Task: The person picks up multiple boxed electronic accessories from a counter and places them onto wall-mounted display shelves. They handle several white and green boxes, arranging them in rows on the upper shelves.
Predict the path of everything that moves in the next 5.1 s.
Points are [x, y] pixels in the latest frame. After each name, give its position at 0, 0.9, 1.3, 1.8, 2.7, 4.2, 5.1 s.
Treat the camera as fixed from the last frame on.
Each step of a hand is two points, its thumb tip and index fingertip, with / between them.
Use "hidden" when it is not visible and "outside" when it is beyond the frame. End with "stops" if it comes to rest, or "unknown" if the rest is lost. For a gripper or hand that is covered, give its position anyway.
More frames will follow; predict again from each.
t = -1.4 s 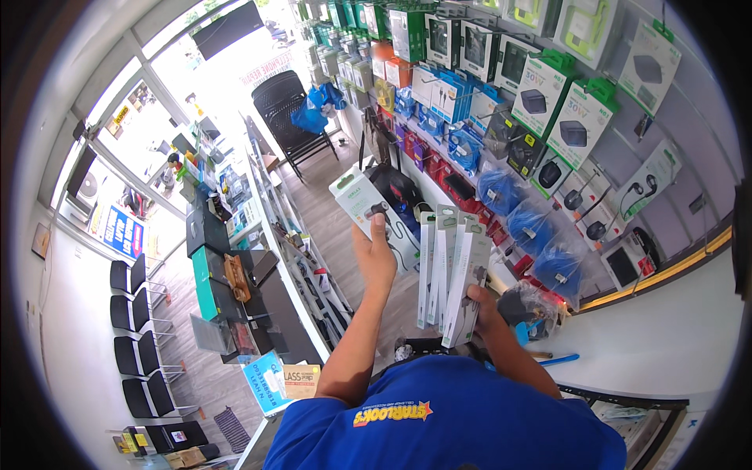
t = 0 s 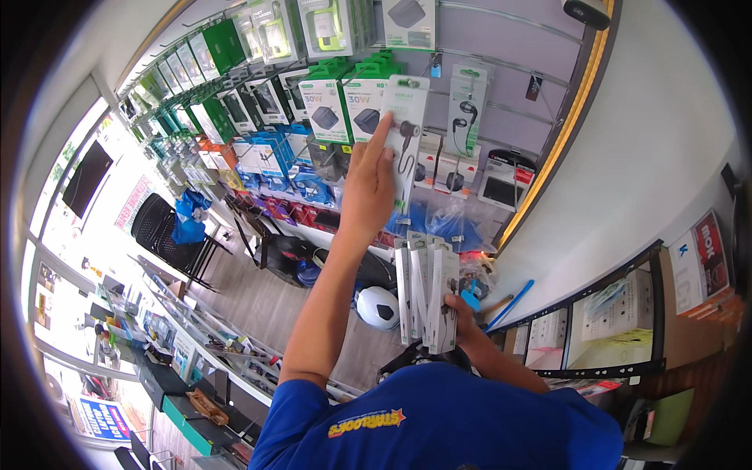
white earphone box: [403, 139] [431, 102] [431, 102] [431, 102] hidden hidden hidden
white earphone box: hidden [294, 319] [292, 313] [343, 242] [429, 101] stops
white earphone box: hidden hidden [367, 295] [376, 300] [393, 286] [357, 202] [391, 145]
white earphone box: hidden hidden [384, 298] [389, 300] [407, 292] [383, 291] [416, 280]
white earphone box: hidden hidden [394, 295] [402, 300] [420, 294] [400, 292] [432, 281]
white earphone box: [443, 300] [374, 312] [407, 294] [417, 300] [436, 297] [415, 292] [447, 285]
left hand: [388, 152]/[390, 114] [315, 329]/[312, 312] [313, 325]/[306, 301] [346, 257]/[315, 219] [425, 138]/[415, 108] [342, 228]/[332, 197] [377, 169]/[370, 139]
right hand: [449, 296]/[417, 291] [371, 312]/[347, 310] [412, 285]/[382, 285] [417, 294]/[391, 297] [438, 290]/[411, 289] [415, 288]/[390, 286] [448, 284]/[423, 279]

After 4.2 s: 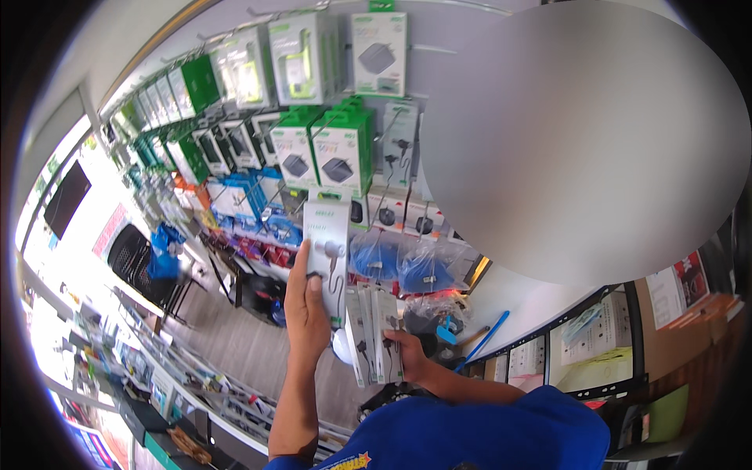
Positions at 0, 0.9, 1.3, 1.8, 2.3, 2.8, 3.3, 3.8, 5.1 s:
white earphone box: [327, 256] [359, 200] [364, 195] [395, 150] [395, 150] [395, 150] [395, 150] hidden hidden
white earphone box: [357, 336] [389, 324] [404, 321] [400, 317] [343, 315] [338, 281] [368, 205] [377, 166] [397, 153]
white earphone box: [374, 336] [406, 324] [421, 320] [418, 317] [387, 298] [383, 332] [404, 332] [399, 340] [410, 329]
white earphone box: [389, 336] [420, 327] [436, 324] [434, 318] [409, 313] [408, 329] [429, 334] [425, 341] [438, 331]
left hand: [313, 281]/[303, 249] [346, 224]/[339, 192] [351, 217]/[347, 187] [386, 210]/[378, 183] [354, 325]/[352, 310] [342, 292]/[311, 258] [369, 217]/[360, 176] [379, 182]/[372, 148] [403, 189]/[366, 159]
right hand: [388, 333]/[363, 331] [421, 326]/[396, 322] [436, 322]/[412, 315] [432, 316]/[407, 311] [403, 317]/[391, 306] [409, 327]/[392, 320] [427, 332]/[413, 322] [424, 337]/[410, 328] [432, 331]/[420, 316]

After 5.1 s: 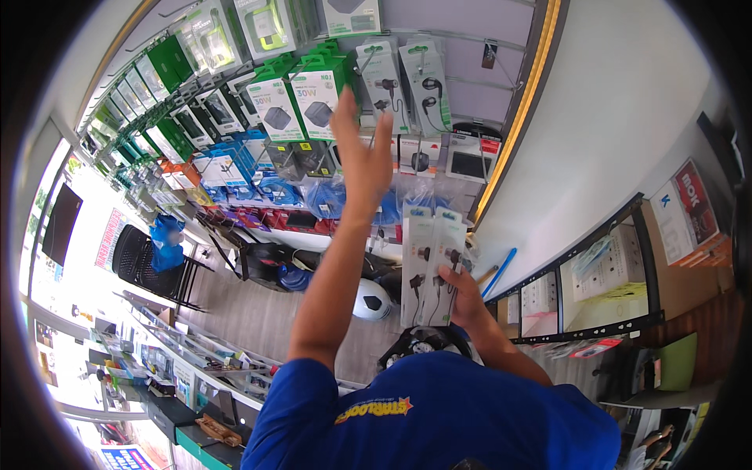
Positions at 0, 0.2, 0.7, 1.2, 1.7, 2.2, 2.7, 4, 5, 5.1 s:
white earphone box: [417, 268] [395, 251] [335, 272] [346, 214] [357, 142] [374, 92] [380, 85] [380, 85] hidden hidden
white earphone box: [447, 268] [431, 254] [357, 304] [419, 262] [442, 274] [435, 275] [415, 243] [354, 126] [373, 93] [374, 94]
left hand: [391, 122]/[349, 98] [395, 252]/[384, 231] [351, 296]/[343, 288] [347, 216]/[320, 177] [351, 140]/[336, 102] [371, 112]/[360, 80] [410, 219]/[401, 192] [378, 145]/[320, 93] [392, 112]/[358, 78] [411, 119]/[388, 80]
right hand: [440, 268]/[426, 255] [424, 265]/[417, 249] [381, 321]/[357, 276] [417, 268]/[414, 255] [437, 280]/[434, 265] [441, 278]/[429, 259] [419, 264]/[416, 237] [419, 257]/[418, 229] [430, 271]/[423, 254] [437, 255]/[429, 242]

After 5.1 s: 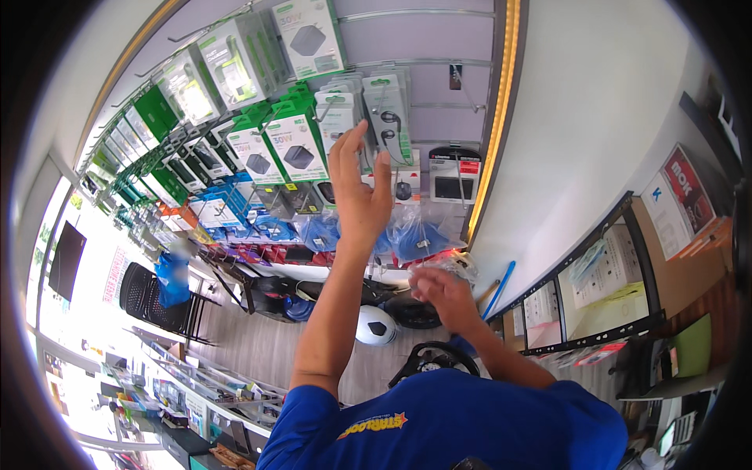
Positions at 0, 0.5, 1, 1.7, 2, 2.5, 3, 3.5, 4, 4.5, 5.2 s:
green and white 30W charger box: [295, 148] [295, 148] [295, 148] [295, 148] [295, 148] [298, 148] [300, 147] [299, 148] [290, 165] [259, 200] [318, 316]
green and white 30W charger box: hidden hidden hidden hidden hidden hidden hidden hidden hidden [299, 181] [313, 254]
left hand: [379, 157]/[352, 121] [407, 97]/[361, 70] [405, 80]/[364, 71] [399, 162]/[375, 135] [307, 198]/[294, 185] [305, 142]/[299, 141] [293, 137]/[308, 131] [294, 140]/[308, 133] [284, 154]/[298, 144] [249, 183]/[274, 170] [294, 301]/[287, 273]
right hand: [422, 283]/[415, 271] [438, 89]/[427, 85] [429, 73]/[408, 73] [430, 119]/[430, 105] [427, 292]/[418, 280] [448, 301]/[440, 290] [444, 315]/[433, 308] [427, 326]/[415, 318] [418, 323]/[408, 317] [399, 326]/[387, 322] [358, 316]/[352, 263]

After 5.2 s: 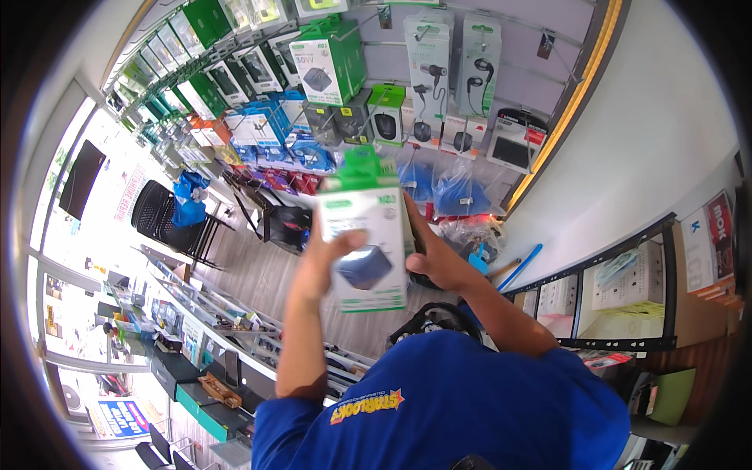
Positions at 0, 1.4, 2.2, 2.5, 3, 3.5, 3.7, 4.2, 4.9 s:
green and white 30W charger box: [363, 250] [325, 294] [373, 272] [380, 270] [359, 259] [348, 157] [341, 94] [363, 77] [384, 54]
green and white 30W charger box: [367, 182] [454, 247] [453, 249] [450, 251] [447, 250] [447, 251] [449, 253] [459, 255] hidden
green and white 30W charger box: hidden [483, 244] [485, 247] [484, 250] [480, 249] [481, 250] [484, 253] [494, 258] hidden
left hand: [335, 229]/[329, 199] [313, 283]/[348, 255] [373, 274]/[360, 258] [385, 289]/[351, 264] [353, 263]/[337, 248] [324, 162]/[304, 134] [312, 90]/[299, 68] [345, 76]/[334, 66] [407, 42]/[353, 23]
right hand: [407, 257]/[404, 201] [501, 249]/[476, 241] [497, 254]/[476, 244] [496, 256]/[475, 246] [493, 255]/[471, 244] [494, 257]/[469, 243] [496, 261]/[473, 248] [504, 267]/[482, 252] unknown

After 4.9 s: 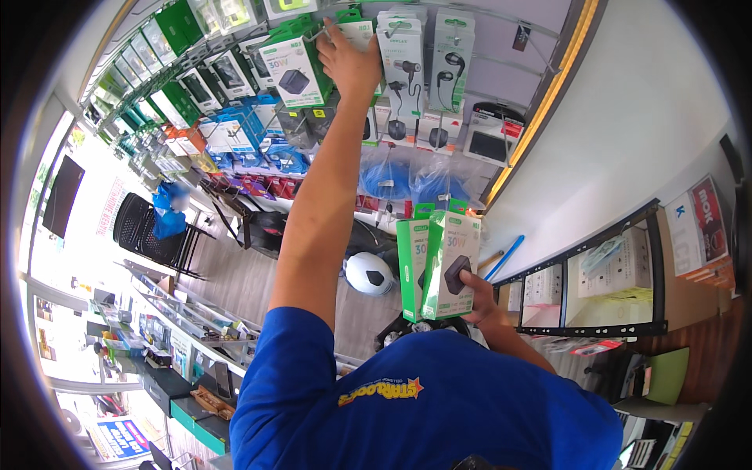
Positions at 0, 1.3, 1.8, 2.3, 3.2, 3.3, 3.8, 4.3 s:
green and white 30W charger box: hidden [328, 287] [337, 281] [305, 117] [351, 63] [352, 61] [347, 78] [347, 78]
green and white 30W charger box: hidden [430, 234] [433, 236] [418, 264] [428, 269] [428, 263] [388, 257] [359, 249]
left hand: [380, 40]/[324, 23] [344, 299]/[328, 288] [348, 288]/[321, 267] [287, 117]/[261, 87] [337, 61]/[330, 56] [342, 76]/[328, 67] [386, 265]/[367, 237] [390, 278]/[323, 247]

